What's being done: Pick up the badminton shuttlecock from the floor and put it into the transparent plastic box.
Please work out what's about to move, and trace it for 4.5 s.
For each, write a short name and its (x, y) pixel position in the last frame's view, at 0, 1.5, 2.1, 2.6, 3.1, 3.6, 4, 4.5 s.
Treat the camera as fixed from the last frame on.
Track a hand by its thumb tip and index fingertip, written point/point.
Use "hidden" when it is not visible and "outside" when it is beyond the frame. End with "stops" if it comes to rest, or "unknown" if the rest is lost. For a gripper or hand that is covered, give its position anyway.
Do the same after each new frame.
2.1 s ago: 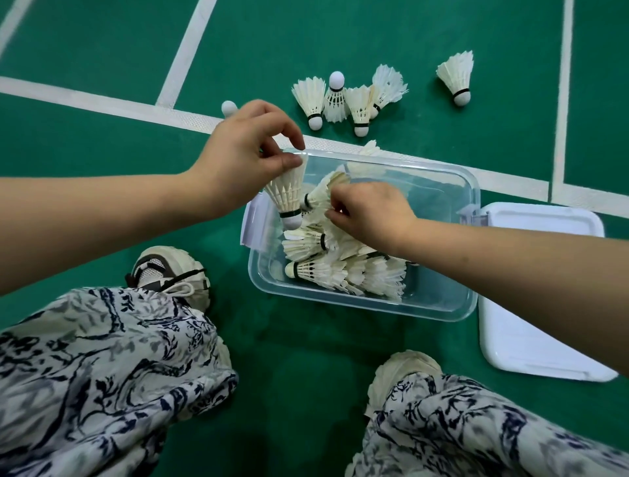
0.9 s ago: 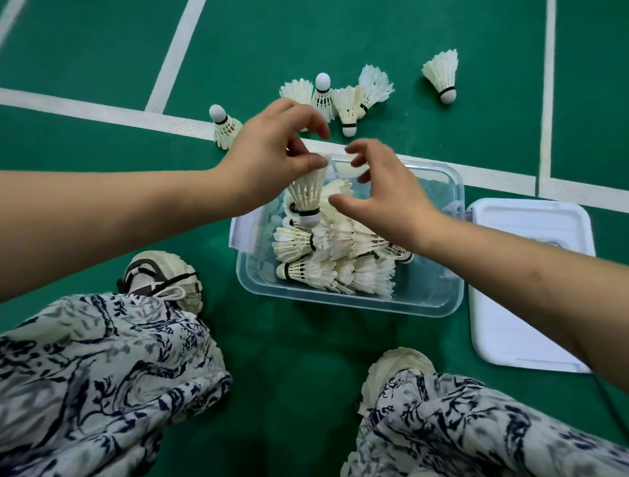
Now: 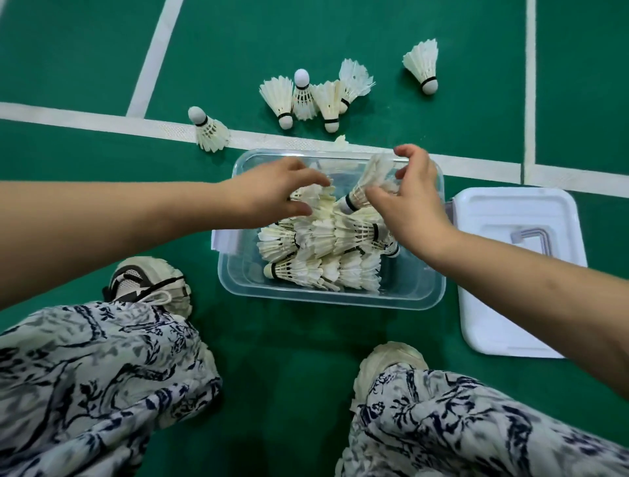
white feather shuttlecock: (364, 189) (323, 197) stops
white feather shuttlecock: (208, 130) (208, 130) (210, 130) (227, 83) (326, 128) (371, 176) (352, 189) (356, 195)
left hand: (314, 209)/(330, 181) (272, 137)/(280, 110) (208, 126)/(197, 108) (212, 81)/(208, 71) (323, 153)/(310, 140) (315, 140)/(308, 128) (320, 123)/(312, 113) (351, 105)/(334, 63)
right hand: (370, 183)/(392, 148) (297, 142)/(297, 138) (278, 132)/(274, 134) (287, 111)/(283, 113) (338, 123)/(348, 139) (377, 171)/(393, 186) (355, 194)/(373, 206) (352, 192)/(367, 202)

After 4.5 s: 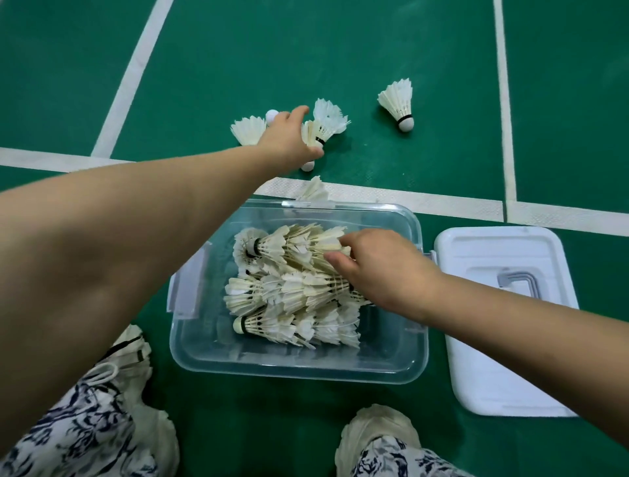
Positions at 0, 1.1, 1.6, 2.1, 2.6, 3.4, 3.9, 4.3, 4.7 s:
white feather shuttlecock: (311, 144) (359, 169) (378, 208) (349, 243) (341, 250) (341, 252) (349, 247) stops
white feather shuttlecock: (249, 131) (249, 131) (249, 131) (255, 135) (260, 140) (281, 164) (290, 163) (307, 203) (254, 309)
left hand: (323, 147)/(304, 104) (340, 189)/(336, 182) (319, 179)/(318, 130) (285, 151)/(275, 105) (283, 154)/(271, 110) (298, 155)/(300, 110) (299, 143)/(294, 75) (305, 217)/(349, 120) (267, 291)/(286, 183)
right hand: (322, 246)/(341, 252) (345, 195)/(352, 160) (367, 219)/(378, 226) (345, 245)/(358, 250) (341, 243)/(346, 258) (342, 244)/(347, 261) (354, 234)/(374, 253) (314, 222)/(314, 168) (274, 296)/(280, 296)

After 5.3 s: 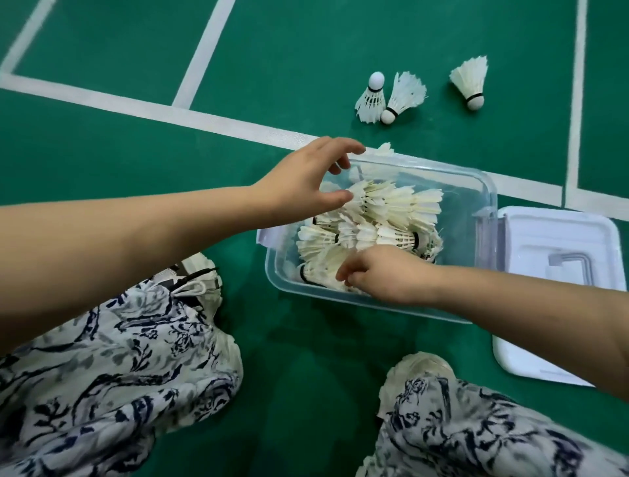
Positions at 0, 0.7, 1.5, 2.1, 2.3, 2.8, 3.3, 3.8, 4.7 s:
white feather shuttlecock: (372, 98) (378, 98) (415, 78) (376, 225) (348, 236) (339, 258) (323, 267) stops
ragged white feather shuttlecock: (404, 96) (404, 96) (404, 96) (404, 96) (404, 96) (404, 96) (404, 96) (404, 96) (413, 153)
white feather shuttlecock: (381, 154) (381, 154) (381, 154) (381, 154) (381, 154) (381, 154) (381, 154) (381, 154) (397, 161)
left hand: (350, 190)/(360, 147) (376, 125)/(395, 82) (402, 89)/(393, 73) (357, 215)/(348, 199) (311, 220)/(326, 199) (320, 239)/(343, 213) (418, 128)/(429, 115) (440, 161)/(417, 127) (393, 138)/(402, 133)
right hand: (349, 272)/(331, 276) (433, 209)/(420, 209) (464, 178)/(469, 167) (390, 224)/(402, 230) (356, 240)/(368, 243) (334, 271)/(333, 267) (365, 276)/(354, 279) (388, 264)/(371, 267) (403, 273)/(382, 276)

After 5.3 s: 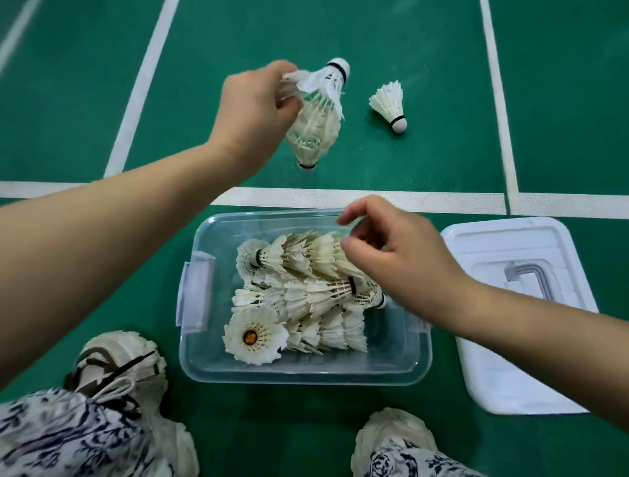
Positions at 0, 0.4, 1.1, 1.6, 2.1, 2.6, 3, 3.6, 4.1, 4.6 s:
ragged white feather shuttlecock: (322, 82) (318, 150) (302, 255) (276, 327) (286, 337) stops
white feather shuttlecock: (313, 136) (301, 219) (210, 252) (229, 258) (250, 268) (289, 288) (340, 278) (326, 325) (307, 321) (305, 332)
left hand: (296, 91)/(298, 76) (290, 170)/(297, 147) (184, 218)/(208, 205) (197, 228)/(223, 212) (222, 242)/(240, 221) (267, 258)/(284, 246) (341, 332)/(331, 263) (321, 348)/(317, 288) (321, 358)/(314, 290) (334, 319)/(318, 271)
right hand: (339, 239)/(336, 225) (295, 178)/(327, 154) (326, 255)/(309, 264) (297, 304)/(283, 294) (292, 318)/(291, 286) (270, 306)/(274, 245) (364, 270)/(342, 254) (348, 305)/(322, 308) (325, 308)/(316, 309) (328, 278)/(310, 278)

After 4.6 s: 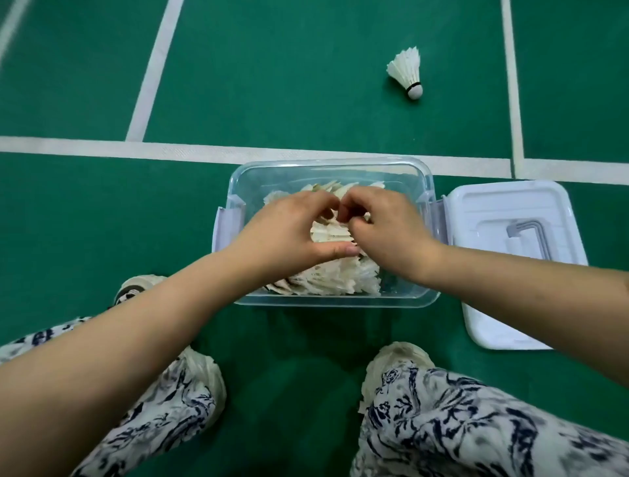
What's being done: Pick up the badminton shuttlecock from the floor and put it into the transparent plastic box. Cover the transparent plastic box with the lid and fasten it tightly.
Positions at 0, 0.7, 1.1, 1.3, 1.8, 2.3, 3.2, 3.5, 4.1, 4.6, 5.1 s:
white feather shuttlecock: (407, 73) (407, 73) (407, 73) (410, 73) (398, 90) (371, 96) (381, 248) (382, 247) (365, 259) (377, 252) hidden
white box lid with gray handle: (518, 261) (518, 261) (518, 261) (518, 261) (518, 261) (518, 261) (518, 261) (518, 261) (518, 261) (518, 261) (533, 270)
left hand: (362, 246)/(346, 211) (392, 85)/(377, 90) (405, 82)/(386, 60) (416, 76)/(401, 45) (394, 78)/(394, 56) (374, 64)/(391, 25) (400, 227)/(406, 167) (359, 278)/(359, 210) (368, 289)/(369, 231) (389, 280)/(388, 232) (511, 238)/(525, 212)
right hand: (354, 217)/(338, 218) (405, 141)/(387, 140) (400, 116)/(383, 116) (409, 129)/(392, 128) (405, 131)/(397, 118) (379, 99)/(390, 83) (385, 234)/(413, 244) (390, 233)/(409, 241) (383, 270)/(379, 267) (408, 262)/(403, 264) (552, 260)/(570, 244)

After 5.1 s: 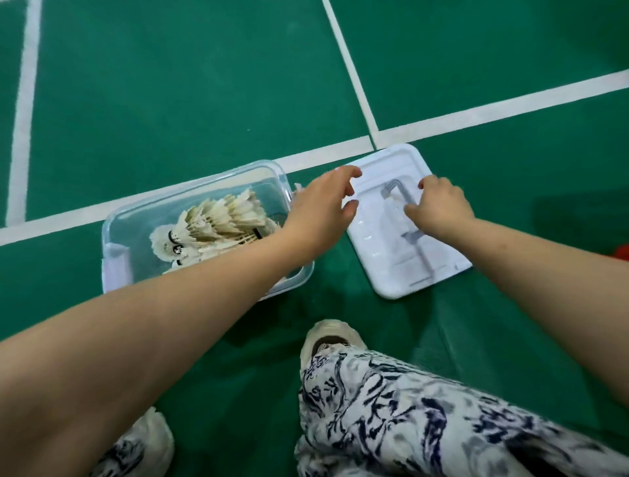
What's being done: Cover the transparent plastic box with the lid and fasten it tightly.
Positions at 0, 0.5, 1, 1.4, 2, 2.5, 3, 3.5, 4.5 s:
white box lid with gray handle: (406, 219) (421, 198) (316, 143) (214, 217) (214, 248) (218, 244) (221, 245) (219, 245) (223, 224)
left hand: (352, 199)/(358, 175) (354, 204)/(365, 197) (270, 176)/(282, 161) (131, 253)/(132, 223) (134, 287)/(115, 249) (119, 264)/(66, 241) (111, 261)/(99, 279) (110, 260)/(120, 282) (114, 237)/(118, 251)
right hand: (411, 206)/(423, 188) (421, 177)/(418, 193) (306, 105)/(315, 123) (176, 196)/(188, 206) (186, 232)/(208, 239) (204, 222)/(206, 191) (257, 209)/(315, 200) (271, 199)/(300, 213) (283, 174)/(311, 189)

